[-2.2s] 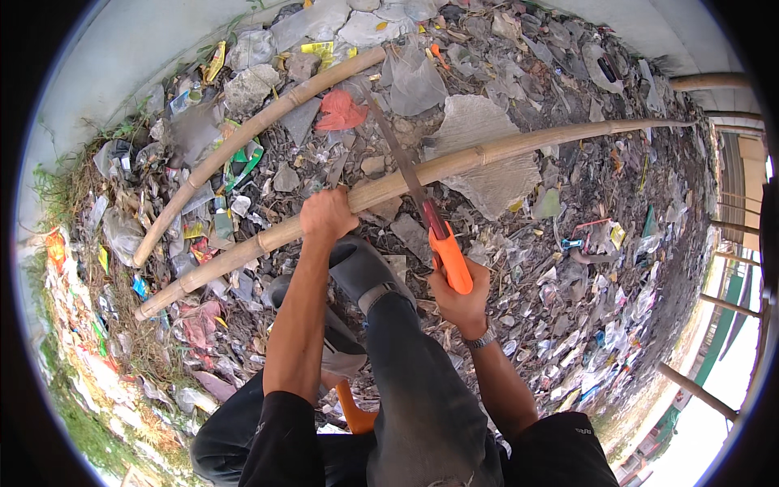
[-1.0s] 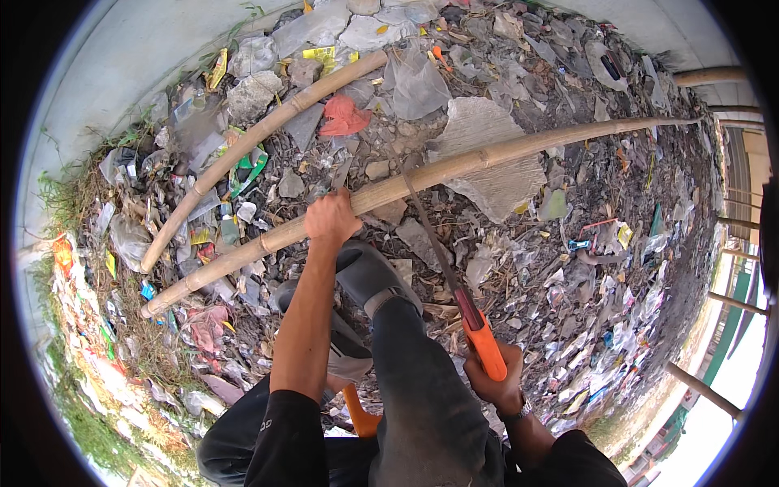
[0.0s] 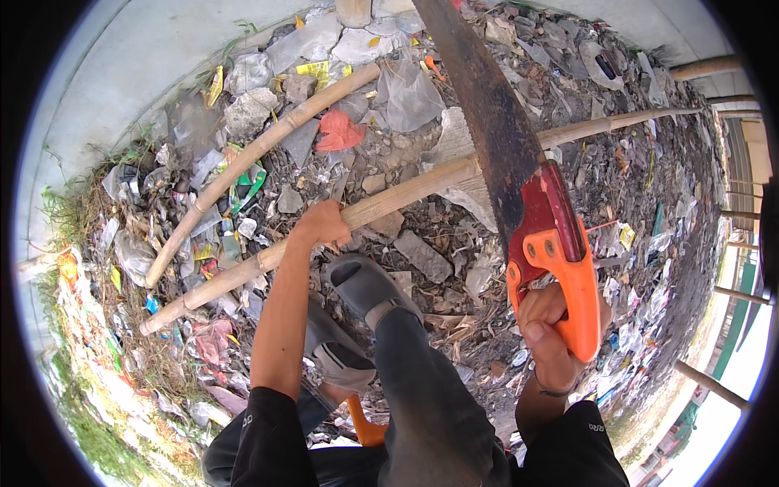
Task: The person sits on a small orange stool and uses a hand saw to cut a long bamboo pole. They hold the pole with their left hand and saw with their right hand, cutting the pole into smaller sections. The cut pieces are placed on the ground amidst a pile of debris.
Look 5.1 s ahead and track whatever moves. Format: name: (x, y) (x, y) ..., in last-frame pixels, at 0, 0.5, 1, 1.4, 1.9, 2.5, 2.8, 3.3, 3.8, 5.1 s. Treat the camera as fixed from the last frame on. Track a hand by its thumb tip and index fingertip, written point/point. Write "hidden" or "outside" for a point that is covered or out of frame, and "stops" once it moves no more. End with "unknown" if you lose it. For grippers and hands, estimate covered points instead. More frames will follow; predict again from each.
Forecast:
hand saw with orange handle: (526, 189) (436, 258) (449, 254) (449, 254) (444, 274) (417, 223) (457, 300) (429, 244) (411, 222) (443, 228)
left hand: (340, 238)/(335, 223) (355, 227)/(341, 206) (354, 223)/(343, 210) (349, 219)/(344, 207) (353, 223)/(344, 209) (350, 222)/(346, 211) (348, 222)/(344, 211) (343, 218)/(339, 209) (350, 222)/(344, 211) (356, 229)/(345, 215)
right hand: (523, 326)/(541, 316) (452, 333)/(458, 321) (467, 329)/(469, 317) (470, 329)/(469, 316) (462, 349)/(465, 344) (431, 282)/(433, 281) (473, 359)/(470, 346) (446, 318)/(447, 316) (430, 286)/(435, 286) (463, 319)/(470, 315)

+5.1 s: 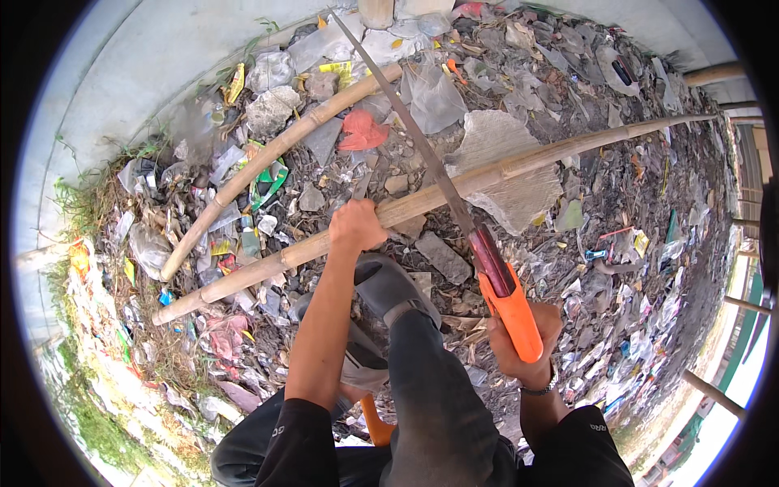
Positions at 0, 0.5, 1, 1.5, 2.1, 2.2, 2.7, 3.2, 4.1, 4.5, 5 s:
hand saw with orange handle: (472, 229) (477, 298) (441, 233) (441, 202) (490, 232) (476, 251) (466, 288) (477, 319) (473, 250) (480, 305) (441, 221)
long bamboo pole: (463, 185) (459, 187) (455, 172) (456, 176) (442, 178) (456, 170) (447, 170) (450, 167) (457, 171) (452, 174) (452, 180)
left hand: (380, 228)/(369, 214) (382, 226)/(373, 215) (368, 220)/(364, 210) (367, 222)/(361, 211) (362, 218)/(357, 203) (362, 216)/(357, 201) (362, 216)/(358, 202) (363, 216)/(358, 203) (365, 218)/(359, 203) (366, 218)/(360, 204) (367, 221)/(362, 209)
right hand: (488, 319)/(495, 316) (489, 367)/(492, 364) (451, 288)/(453, 284) (455, 264)/(461, 254) (506, 317)/(508, 313) (493, 323)/(494, 313) (481, 362)/(484, 356) (485, 374)/(488, 377) (488, 321)/(489, 313) (493, 366)/(493, 364) (457, 286)/(456, 277)

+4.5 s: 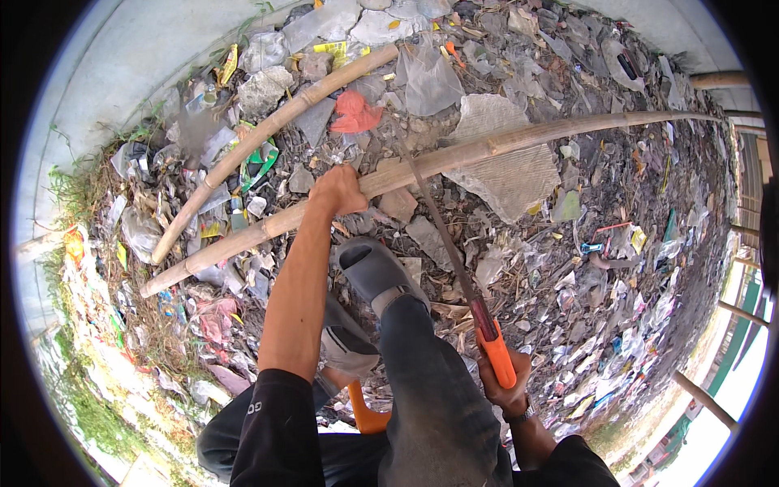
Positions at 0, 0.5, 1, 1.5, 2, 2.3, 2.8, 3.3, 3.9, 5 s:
hand saw with orange handle: (470, 295) (431, 206) (433, 185) (489, 177) (455, 238) (463, 266) (441, 202) (491, 189) (470, 276) (551, 209)
right hand: (481, 358)/(482, 356) (445, 274)/(445, 265) (455, 238)/(458, 234) (497, 281)/(501, 260) (467, 305)/(469, 305) (476, 336)/(478, 337) (453, 258)/(455, 257) (504, 279)/(503, 265) (481, 343)/(481, 334) (533, 284)/(542, 288)

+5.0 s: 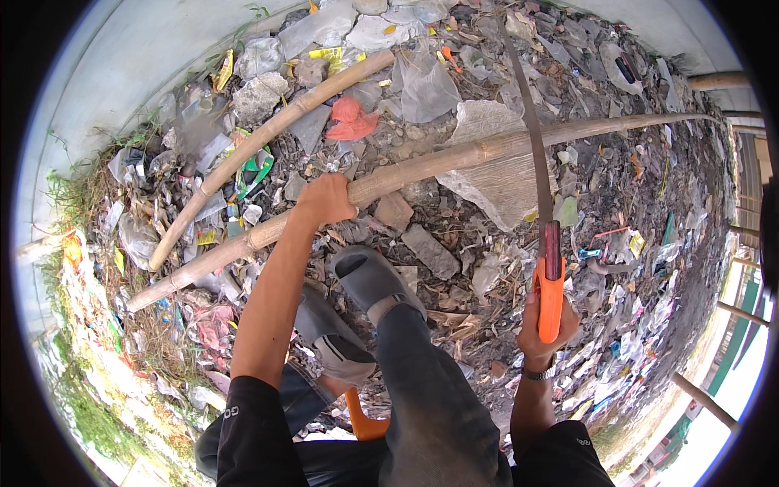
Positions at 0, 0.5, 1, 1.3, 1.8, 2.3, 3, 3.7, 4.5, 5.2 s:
hand saw with orange handle: (548, 219) (500, 169) (550, 277) (540, 269) stops
long bamboo pole: (438, 162) (436, 167) (436, 164) (432, 165) (472, 193) (479, 186) (508, 169) (508, 168) (501, 167) (501, 165)
short cut bamboo section: hidden hidden hidden hidden hidden (202, 262) (400, 61) (236, 264) (253, 247) (246, 202)
left hand: (347, 211)/(339, 194) (334, 214)/(322, 191) (284, 227)/(291, 232) (281, 188)/(297, 192) (266, 263)/(279, 249) (258, 243)/(261, 230) (408, 117)/(391, 116) (269, 236)/(268, 238) (272, 240)/(253, 246) (263, 212)/(258, 172)
right hand: (530, 294)/(538, 298) (495, 239)/(506, 242) (507, 317)/(520, 307) (443, 182)/(449, 169) (415, 191)/(417, 196) (407, 192)/(409, 194) (412, 178)/(409, 165) (414, 173)/(410, 166) stops

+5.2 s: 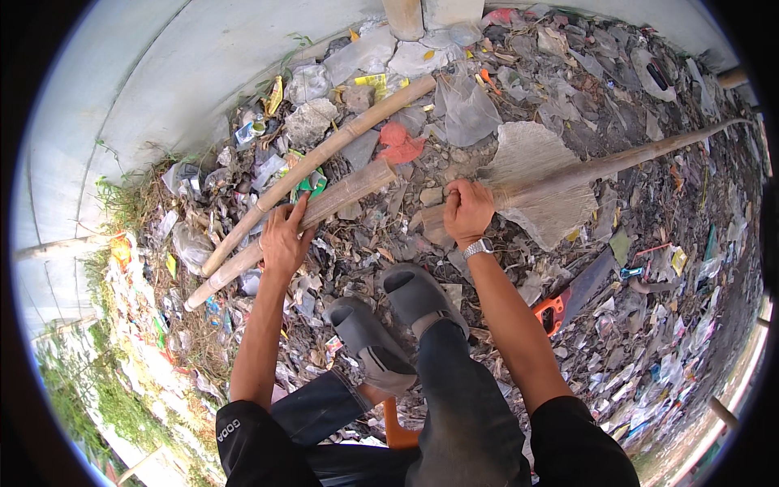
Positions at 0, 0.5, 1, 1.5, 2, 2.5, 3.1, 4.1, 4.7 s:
long bamboo pole: (542, 184) (545, 184) (553, 178) (509, 202) (458, 202) (553, 162) stops
short cut bamboo section: (298, 220) (290, 130) (310, 157) (310, 157) (310, 157) (297, 162) (300, 185) (313, 232) (313, 236)
left hand: (314, 230)/(310, 193) (339, 111)/(327, 76) (479, 229)/(483, 188) (385, 252)/(389, 220) (230, 291)/(221, 271) (275, 199)/(259, 164) (304, 197)/(321, 162) (314, 247)/(329, 213) (309, 252)/(325, 220)
right hand: (456, 193)/(452, 190) (453, 193)/(449, 191) (547, 236)/(541, 230) (520, 311)/(514, 308) (522, 302)/(516, 299) (517, 310)/(511, 308) (520, 321)/(515, 319) (524, 336)/(541, 316) (533, 328)/(549, 312)

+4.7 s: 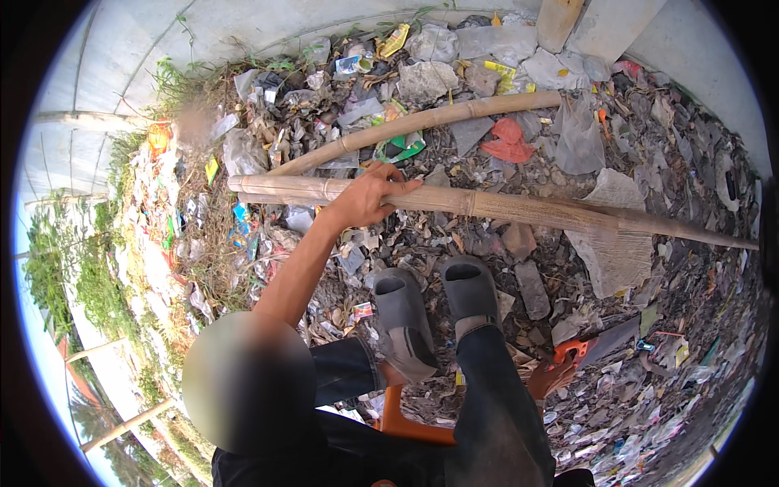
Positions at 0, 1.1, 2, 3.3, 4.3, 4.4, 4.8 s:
hand saw with orange handle: (599, 345) (644, 356) (614, 261) (610, 260) (609, 298) (606, 304) (568, 299)
long bamboo pole: (627, 223) (627, 223) (627, 223) (627, 223) (566, 210) (567, 216) (548, 221)
short cut bamboo section: (408, 196) (484, 199) (489, 199) (509, 184) (539, 140) stops
left hand: (387, 209)/(420, 185) (381, 207)/(409, 178) (376, 205)/(405, 176) (384, 193)/(407, 162) (526, 219)/(532, 191) (511, 221)/(517, 197) (490, 232)/(492, 205)
right hand: (548, 362)/(568, 353) (639, 387)/(658, 386) (615, 319)/(634, 299) (614, 322)/(629, 300) (600, 365)/(619, 342) (595, 370)/(614, 347) (567, 360)/(588, 338)

